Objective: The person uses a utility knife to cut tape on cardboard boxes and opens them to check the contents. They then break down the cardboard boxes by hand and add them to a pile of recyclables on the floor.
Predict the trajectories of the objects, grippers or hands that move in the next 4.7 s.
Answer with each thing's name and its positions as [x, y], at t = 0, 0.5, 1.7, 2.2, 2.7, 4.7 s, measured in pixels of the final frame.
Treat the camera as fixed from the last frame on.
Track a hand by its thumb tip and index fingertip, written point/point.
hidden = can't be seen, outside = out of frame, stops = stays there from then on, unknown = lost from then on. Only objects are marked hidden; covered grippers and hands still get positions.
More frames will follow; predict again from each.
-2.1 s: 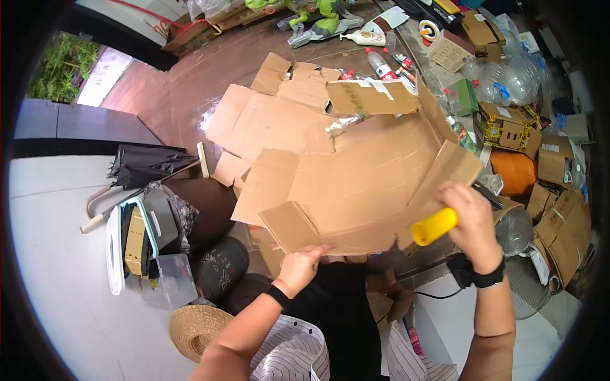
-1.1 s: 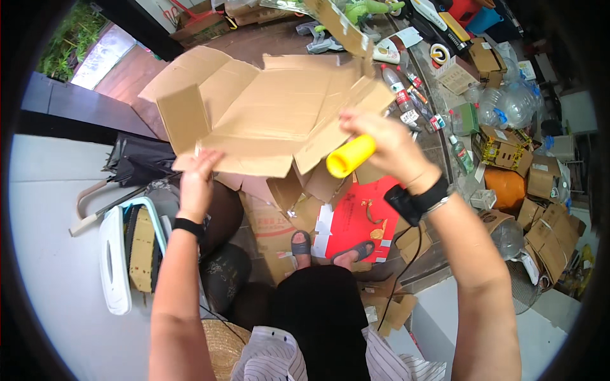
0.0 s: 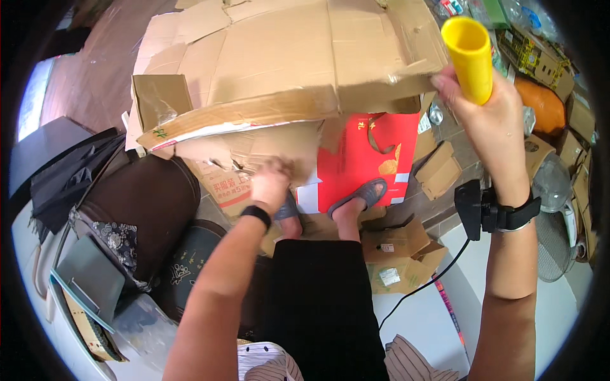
yellow-handled utility knife: [471, 65] [440, 136] [368, 214] [370, 212] [364, 218] [403, 261]
large flattened cardboard box: [286, 62] [291, 83] [318, 73] stops
small flattened cardboard piece: [267, 152] [287, 177] [370, 182] [354, 171] [338, 184] [338, 184]
left hand: [276, 179]/[282, 165] [344, 155]/[334, 152] [362, 161]/[356, 153] [370, 145]/[355, 142] [358, 162]/[346, 151] [422, 129]/[415, 126]
right hand: [438, 78]/[450, 72] [437, 132]/[448, 111] [370, 218]/[373, 207] [374, 214]/[378, 200] [369, 225]/[371, 215] [399, 264]/[401, 265]

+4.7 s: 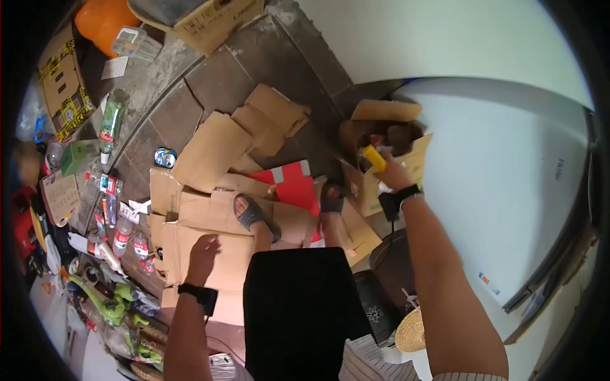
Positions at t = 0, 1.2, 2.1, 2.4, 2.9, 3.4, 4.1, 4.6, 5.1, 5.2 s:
yellow-handled utility knife: [376, 159] [385, 221] [253, 252] [277, 223] [351, 245] [344, 265] [335, 292] hidden hidden hidden
brown cardboard box with white label: [396, 176] [244, 189] [185, 273] [180, 284] [228, 269] [293, 231] hidden hidden hidden hidden
cardboard box with green print: [381, 129] [355, 159] [377, 177] stops
orange gift box: hidden [224, 172] [226, 239] [232, 239] [271, 208] [263, 233] [290, 254] hidden hidden hidden
greenish glass jar: hidden [351, 165] [371, 156] [371, 156] [371, 156] [371, 156] [371, 156] hidden hidden hidden
left hand: [217, 238]/[219, 234] [239, 240]/[242, 226] [248, 296]/[252, 280] [244, 300]/[248, 284] [258, 236]/[262, 234] [249, 212]/[257, 204] [274, 285]/[269, 275] unknown
right hand: [376, 171]/[383, 156] [386, 206]/[381, 196] [265, 248]/[255, 222] [292, 231]/[290, 214] [327, 261]/[332, 239] [333, 279]/[329, 251] [331, 304]/[347, 226] unknown

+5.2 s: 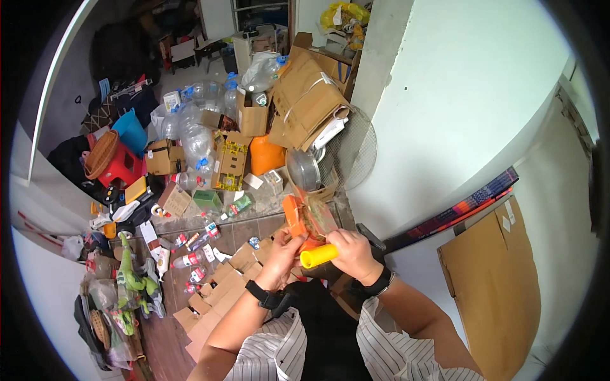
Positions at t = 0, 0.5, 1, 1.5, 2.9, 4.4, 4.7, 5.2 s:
yellow-handled utility knife: [320, 255] [369, 211] [360, 198] [378, 193] [369, 223] [358, 191] [352, 193] [385, 179]
orange gift box: [307, 219] [318, 201] [304, 196] [311, 193] [323, 202] [322, 231] [316, 234] [331, 220]
left hand: [302, 231]/[298, 227] [282, 246]/[281, 225] [265, 218]/[258, 205] [280, 217]/[264, 199] [284, 193]/[280, 179] [296, 228]/[296, 211] [284, 224]/[284, 212] [301, 265]/[298, 237]
right hand: [331, 245]/[330, 236] [352, 213]/[354, 210] [338, 203]/[340, 203] [356, 196]/[357, 198] [351, 200]/[344, 199] [348, 207]/[347, 206] [344, 210]/[341, 209] [364, 184]/[368, 182]

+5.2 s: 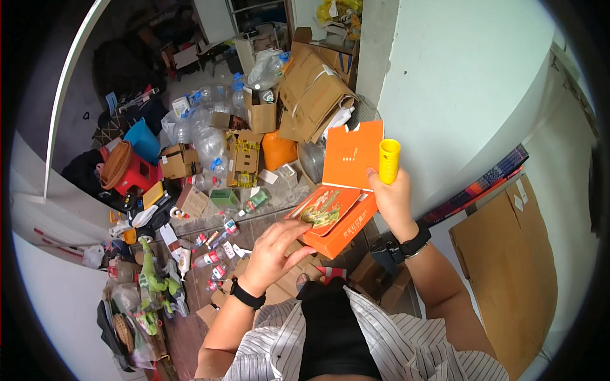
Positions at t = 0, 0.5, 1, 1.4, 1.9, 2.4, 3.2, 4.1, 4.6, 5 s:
yellow-handled utility knife: [389, 163] [394, 164] [386, 160] [385, 169] [384, 173] [351, 190] [365, 191] [389, 189] [390, 197] [388, 199]
orange gift box: [338, 205] [335, 200] [338, 207] [341, 198] [338, 194] [312, 173] [322, 178] [329, 194] [326, 203] [316, 206]
left hand: [312, 249]/[307, 222] [321, 253]/[311, 238] [327, 251]/[317, 233] [324, 229]/[311, 217] [314, 217]/[303, 210] [329, 231]/[333, 223] [301, 210]/[301, 217] [289, 194]/[292, 185] [297, 201]/[298, 197] [284, 188]/[294, 196]
right hand: [368, 169]/[373, 167] [371, 167]/[377, 160] [369, 169]/[371, 168] [368, 179]/[367, 177] [372, 178]/[371, 178] [340, 205]/[350, 178] [361, 195]/[363, 171] [376, 202]/[369, 187] [373, 212]/[372, 204] [371, 211]/[374, 208]

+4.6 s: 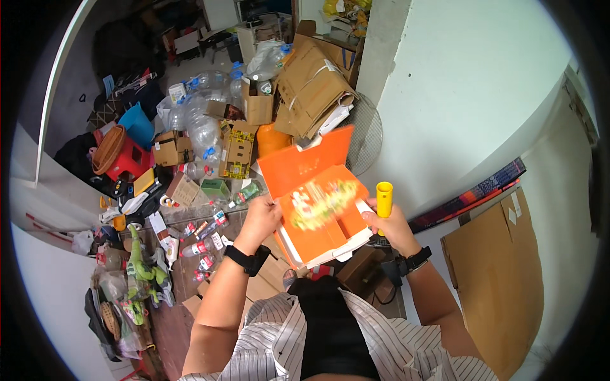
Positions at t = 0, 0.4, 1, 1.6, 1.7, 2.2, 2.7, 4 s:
yellow-handled utility knife: [384, 202] [381, 203] [359, 195] [356, 196] [360, 197] [380, 239] [390, 249] [343, 305]
orange gift box: [317, 200] [307, 202] [306, 201] [316, 219] [307, 224] [242, 291] [272, 282] [272, 282]
left hand: [288, 200]/[289, 195] [275, 186]/[285, 194] [295, 209]/[294, 203] [298, 222]/[296, 213] [283, 224]/[281, 216] [230, 297]/[226, 293] [266, 330]/[266, 332] [326, 282]/[326, 282]
right hand: [365, 215]/[364, 207] [364, 214]/[367, 211] [346, 205]/[352, 198] [350, 205]/[358, 197] [357, 205]/[367, 195] [372, 248]/[378, 245] [383, 259]/[388, 256] [348, 306]/[352, 302]

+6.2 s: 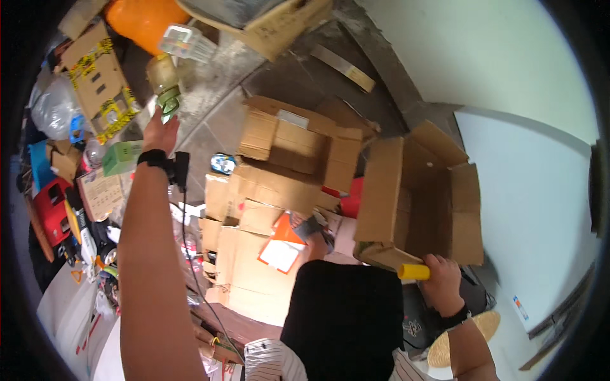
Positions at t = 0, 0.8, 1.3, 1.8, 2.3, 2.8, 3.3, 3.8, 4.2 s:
yellow-handled utility knife: [415, 272] [493, 242] [483, 262] [467, 262] [484, 231] [431, 200] [424, 200] [460, 217] [452, 215]
cardboard box with green print: [421, 202] [413, 209] [383, 204] [398, 194] [399, 192] [384, 209] [373, 214] [367, 197] [375, 195]
left hand: [160, 106]/[162, 110] [384, 245]/[385, 238] [358, 209]/[347, 203] [379, 194]/[365, 184] [378, 196]/[363, 189] [351, 216]/[327, 212] [405, 260]/[405, 253] [356, 257]/[360, 252] [359, 257]/[365, 253]
right hand: [423, 268]/[424, 261] [482, 235]/[489, 222] [468, 257]/[474, 244] [457, 259]/[457, 249] [472, 235]/[472, 222] [431, 216]/[435, 198] [421, 215]/[429, 204] [442, 233]/[445, 222] [422, 220]/[426, 227]

